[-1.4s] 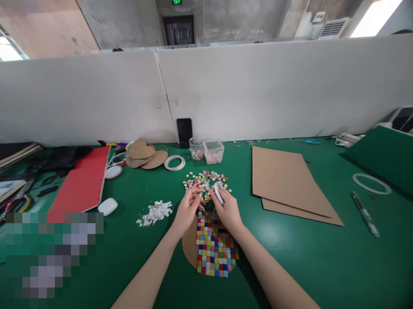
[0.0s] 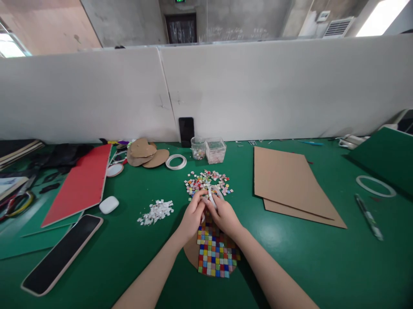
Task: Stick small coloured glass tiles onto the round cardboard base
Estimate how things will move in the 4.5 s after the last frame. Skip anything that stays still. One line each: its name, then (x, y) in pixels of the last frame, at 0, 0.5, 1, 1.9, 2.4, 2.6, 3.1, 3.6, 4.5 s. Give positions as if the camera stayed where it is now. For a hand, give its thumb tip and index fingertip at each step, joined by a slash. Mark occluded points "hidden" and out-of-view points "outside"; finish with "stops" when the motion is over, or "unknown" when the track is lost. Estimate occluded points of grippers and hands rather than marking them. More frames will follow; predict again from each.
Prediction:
white tape roll: (212, 197) (216, 195) (217, 195) (221, 193) (219, 195) (225, 192) (221, 194) (227, 191) (216, 197)
right hand: (206, 201)/(205, 204) (209, 199)/(206, 206) (211, 196)/(208, 205) (210, 195)/(214, 200) (215, 195)/(213, 201) (220, 191)/(217, 197) (214, 194)/(212, 199) (218, 192)/(215, 200) (206, 200)/(209, 209)

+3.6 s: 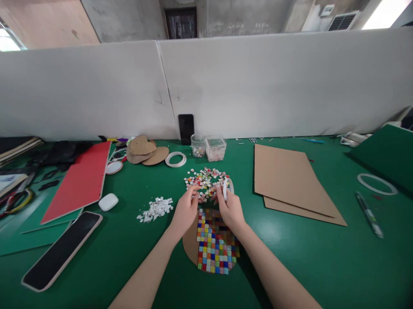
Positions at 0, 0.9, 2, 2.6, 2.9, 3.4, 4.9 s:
white tape roll: (226, 189) (216, 194) (223, 190) (223, 190) (221, 191) (218, 192) (239, 184)
left hand: (199, 194)/(202, 189) (205, 196)/(208, 191) (201, 195)/(204, 188) (202, 193)/(203, 188) (200, 193)/(200, 187) (189, 189)/(187, 183) (201, 193)/(203, 188)
right hand: (218, 189)/(214, 197) (206, 198)/(209, 206) (211, 192)/(211, 195) (212, 192)/(210, 195) (211, 193)/(210, 195) (212, 192)/(209, 195) (234, 181)/(229, 182)

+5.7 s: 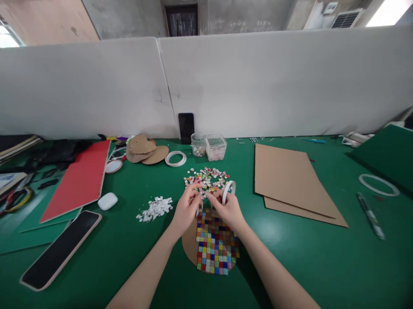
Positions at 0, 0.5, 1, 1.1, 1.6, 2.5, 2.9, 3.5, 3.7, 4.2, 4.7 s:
white tape roll: (228, 191) (213, 195) (212, 197) (213, 197) (215, 197) (212, 199) (211, 200) (216, 197) stops
left hand: (201, 193)/(203, 188) (201, 196)/(205, 190) (202, 196)/(208, 190) (202, 196)/(208, 190) (202, 197)/(208, 190) (198, 195)/(201, 189) (201, 197)/(206, 191) (198, 195)/(202, 190) (194, 192)/(198, 188) (194, 190)/(198, 190) (196, 189)/(198, 198)
right hand: (209, 194)/(216, 205) (206, 198)/(204, 204) (207, 199)/(204, 203) (207, 199)/(204, 202) (205, 198)/(209, 208) (203, 201)/(199, 201) (205, 202)/(202, 201) (207, 197)/(204, 200) (205, 195)/(203, 202) (206, 195)/(203, 195) (206, 195)/(205, 203)

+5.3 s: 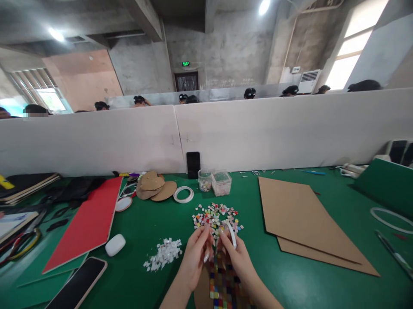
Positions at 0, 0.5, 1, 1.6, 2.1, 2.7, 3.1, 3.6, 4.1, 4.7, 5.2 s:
left hand: (209, 228)/(212, 235) (211, 229)/(213, 243) (217, 235)/(219, 235) (214, 234)/(217, 234) (214, 233)/(217, 236) (212, 231)/(214, 238) (207, 229)/(209, 230) (217, 235)/(218, 237) (216, 233)/(218, 246) (215, 236)/(216, 231) (220, 238)/(220, 233)
right hand: (221, 233)/(222, 246) (218, 236)/(218, 248) (219, 235)/(217, 245) (216, 238)/(211, 243) (221, 234)/(216, 242) (218, 232)/(214, 247) (218, 236)/(216, 247) (218, 235)/(217, 247) (217, 237)/(215, 250) (216, 241)/(214, 251) (220, 242)/(213, 243)

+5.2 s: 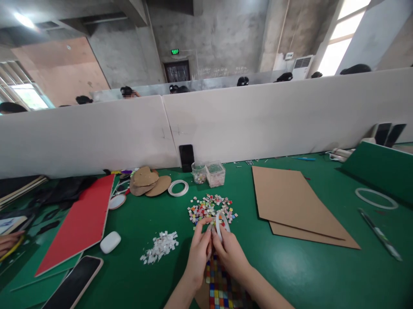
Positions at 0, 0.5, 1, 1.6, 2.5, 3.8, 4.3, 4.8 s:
left hand: (214, 227)/(213, 222) (214, 232)/(214, 223) (209, 229)/(209, 221) (209, 231)/(211, 222) (205, 231)/(207, 221) (210, 230)/(210, 221) stops
right hand: (214, 231)/(207, 232) (214, 229)/(209, 237) (213, 233)/(208, 240) (214, 233)/(208, 237) (211, 235)/(209, 243) (215, 227)/(210, 236) stops

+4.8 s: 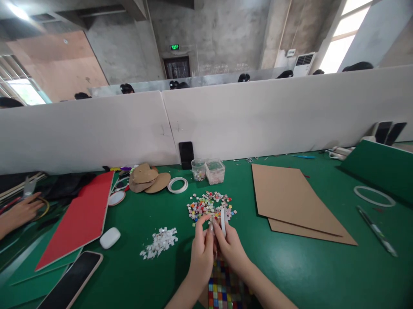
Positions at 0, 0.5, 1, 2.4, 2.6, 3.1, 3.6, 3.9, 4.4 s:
right hand: (213, 223)/(211, 232) (215, 222)/(214, 232) (216, 225)/(213, 234) (214, 228)/(210, 235) (213, 229)/(210, 237) (212, 229)/(209, 236) (211, 230)/(208, 240) stops

